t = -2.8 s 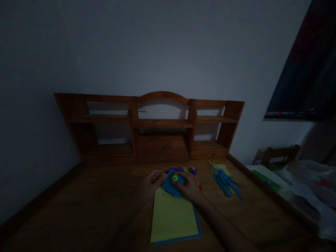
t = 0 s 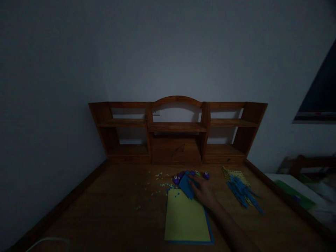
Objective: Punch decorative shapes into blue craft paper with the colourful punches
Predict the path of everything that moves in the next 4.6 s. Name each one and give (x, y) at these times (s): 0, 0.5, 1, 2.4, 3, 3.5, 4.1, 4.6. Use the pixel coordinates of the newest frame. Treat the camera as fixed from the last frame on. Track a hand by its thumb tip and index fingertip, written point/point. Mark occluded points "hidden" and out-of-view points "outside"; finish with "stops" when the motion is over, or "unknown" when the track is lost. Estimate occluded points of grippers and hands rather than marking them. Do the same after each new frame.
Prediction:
small blue craft paper: (186, 185) (187, 186) (189, 181) (185, 186) (185, 191) (184, 194) stops
right hand: (192, 181)/(188, 174) (192, 182)/(188, 174) (191, 180)/(192, 168) (189, 181)/(188, 180) (185, 184)/(186, 184) (185, 186)/(185, 187) stops

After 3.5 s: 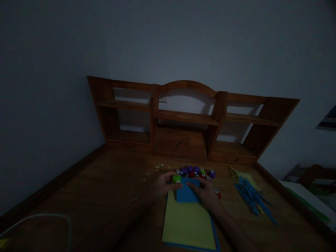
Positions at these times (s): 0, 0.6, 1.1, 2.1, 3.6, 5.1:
small blue craft paper: (187, 191) (188, 191) (188, 192) (186, 194) (192, 187) (207, 173)
green craft punch: (176, 178) (176, 181) (176, 180) (174, 181) (160, 170) (164, 178)
left hand: (182, 186)/(181, 177) (182, 188)/(181, 179) (181, 186)/(181, 178) (181, 184)/(179, 181) (159, 166)/(166, 167) (167, 169)/(165, 169)
right hand: (189, 183)/(189, 184) (189, 183)/(189, 184) (189, 184)/(189, 186) (186, 186)/(186, 186) (193, 180)/(193, 183) (210, 170)/(209, 170)

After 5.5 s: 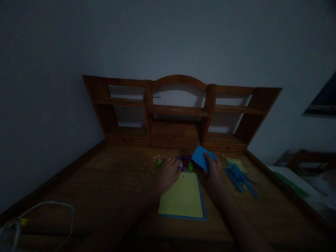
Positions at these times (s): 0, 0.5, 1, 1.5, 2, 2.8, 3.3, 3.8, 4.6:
small blue craft paper: (203, 158) (201, 159) (197, 160) (194, 163) (192, 165) (189, 168) (187, 168) stops
purple craft punch: (172, 161) (172, 160) (172, 159) (160, 150) (164, 150) (174, 160) (174, 162) stops
left hand: (182, 167)/(183, 164) (178, 158)/(176, 153) (176, 161)/(172, 159) (164, 152)/(160, 146) (165, 152)/(166, 146) (172, 160)/(174, 157) (174, 163)/(176, 157) stops
right hand: (207, 154)/(206, 155) (204, 154)/(204, 159) (200, 155)/(200, 159) (195, 157)/(196, 161) (194, 159)/(194, 162) (190, 162)/(190, 164) (188, 162)/(188, 164) unknown

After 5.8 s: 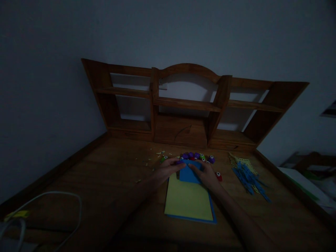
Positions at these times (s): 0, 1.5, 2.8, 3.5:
left hand: (185, 166)/(185, 164) (186, 167)/(186, 163) (184, 164)/(183, 166) (182, 157)/(182, 163)

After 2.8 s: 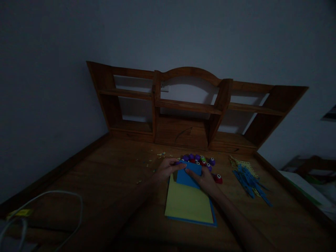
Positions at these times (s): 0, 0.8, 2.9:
small blue craft paper: hidden (188, 175) (203, 161)
left hand: (185, 165)/(184, 167) (183, 159)/(183, 164) (182, 164)/(181, 170)

